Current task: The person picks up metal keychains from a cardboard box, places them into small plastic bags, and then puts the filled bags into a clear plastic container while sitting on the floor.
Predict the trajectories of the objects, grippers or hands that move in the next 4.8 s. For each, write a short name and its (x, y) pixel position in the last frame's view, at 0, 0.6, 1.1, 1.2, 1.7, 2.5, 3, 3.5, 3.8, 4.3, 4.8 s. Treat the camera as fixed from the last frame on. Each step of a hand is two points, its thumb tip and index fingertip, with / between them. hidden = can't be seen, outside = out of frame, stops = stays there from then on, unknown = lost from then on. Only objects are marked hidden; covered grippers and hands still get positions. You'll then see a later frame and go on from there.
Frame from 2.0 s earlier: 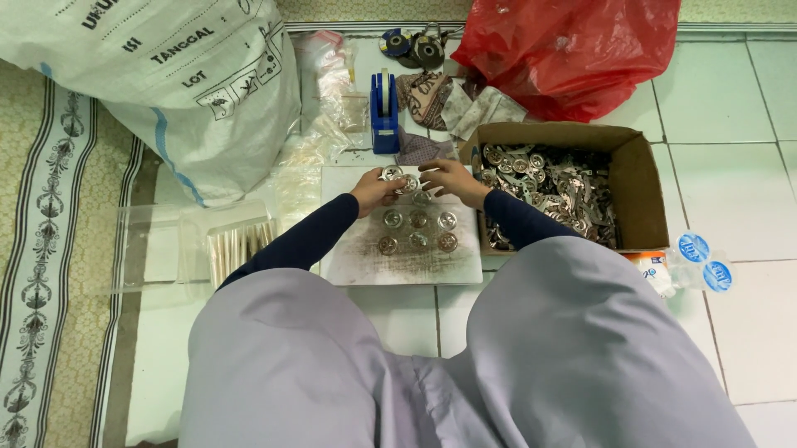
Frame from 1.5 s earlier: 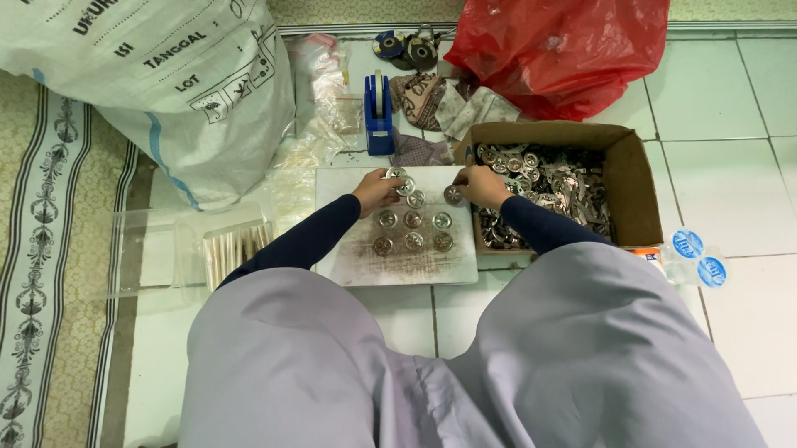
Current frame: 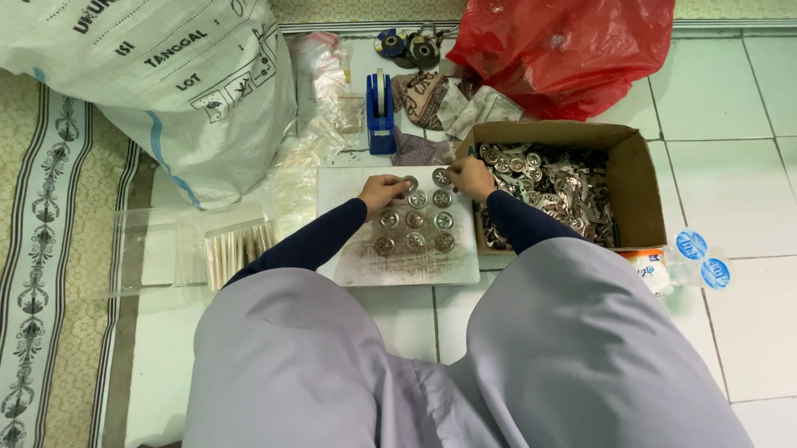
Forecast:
round silver metal keychain: (410, 183) (451, 170) (522, 185) (522, 186) hidden hidden hidden hidden hidden hidden hidden
small clear plastic bag: hidden hidden hidden hidden hidden hidden hidden hidden hidden (301, 250) (309, 232)
left hand: (413, 183)/(406, 184) (451, 170)/(441, 169) (487, 223)/(490, 203) (485, 219)/(489, 200) (409, 202)/(410, 183) (408, 232)/(412, 193) (408, 231)/(406, 205) (399, 231)/(405, 199) (372, 211)/(370, 178) (299, 234)/(301, 226) (311, 251)/(313, 245)
right hand: (448, 173)/(447, 171) (458, 167)/(459, 170) (520, 187)/(523, 187) (515, 188)/(519, 187) (439, 204)/(437, 192) (444, 224)/(435, 192) (450, 216)/(443, 201) (443, 215)/(437, 197) (394, 207)/(385, 190) (307, 218)/(307, 200) (309, 228)/(309, 214)

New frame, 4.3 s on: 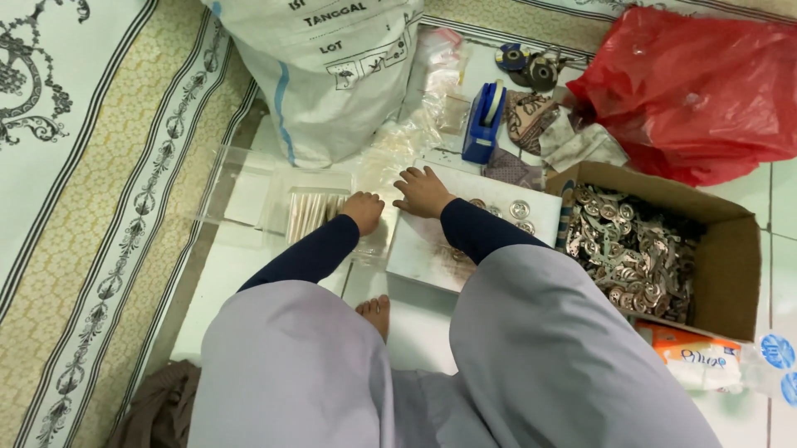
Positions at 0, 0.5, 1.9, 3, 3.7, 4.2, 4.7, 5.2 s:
round silver metal keychain: (478, 200) (478, 200) (478, 200) (478, 200) (473, 196) (492, 165) (485, 172) hidden
small clear plastic bag: (371, 230) (382, 215) (457, 159) (469, 161) (458, 174) (464, 178) (476, 177) (408, 120)
left hand: (375, 215)/(378, 207) (378, 234)/(381, 228) (480, 165)/(461, 148) (466, 159)/(462, 158) (466, 167)/(460, 164) (468, 175)/(466, 170) (480, 179)/(476, 174) (409, 118)/(406, 115)
right hand: (393, 203)/(396, 186) (388, 212)/(391, 199) (462, 155)/(464, 161) (473, 152)/(471, 162) (476, 206)/(477, 186) (499, 167)/(498, 168) (493, 168)/(495, 178) (490, 195)/(492, 183)

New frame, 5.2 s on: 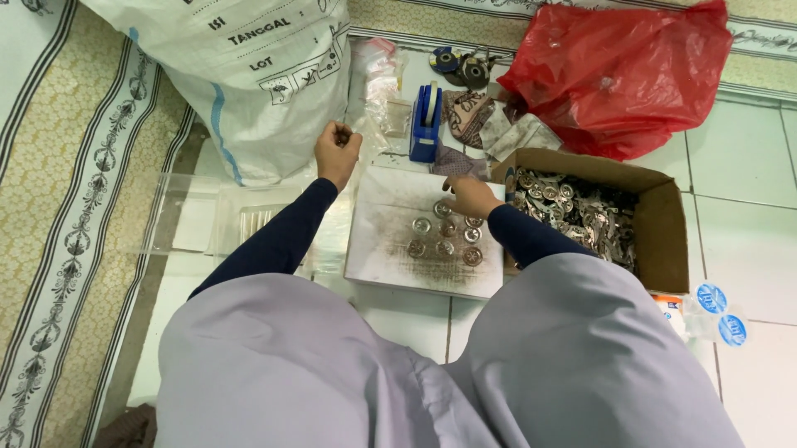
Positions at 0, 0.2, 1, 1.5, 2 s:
round silver metal keychain: (442, 208) (442, 208) (436, 185) hidden hidden
small clear plastic bag: (352, 139) (378, 151) (429, 190) (353, 151) (398, 168)
left hand: (354, 137)/(351, 135) (382, 153)/(378, 148) (430, 188)/(428, 185) (357, 143)/(350, 142) (401, 167)/(396, 163)
right hand: (444, 202)/(446, 190) (446, 211)/(445, 195) (437, 184)/(438, 184) (432, 209)/(428, 199) (425, 231)/(415, 210)

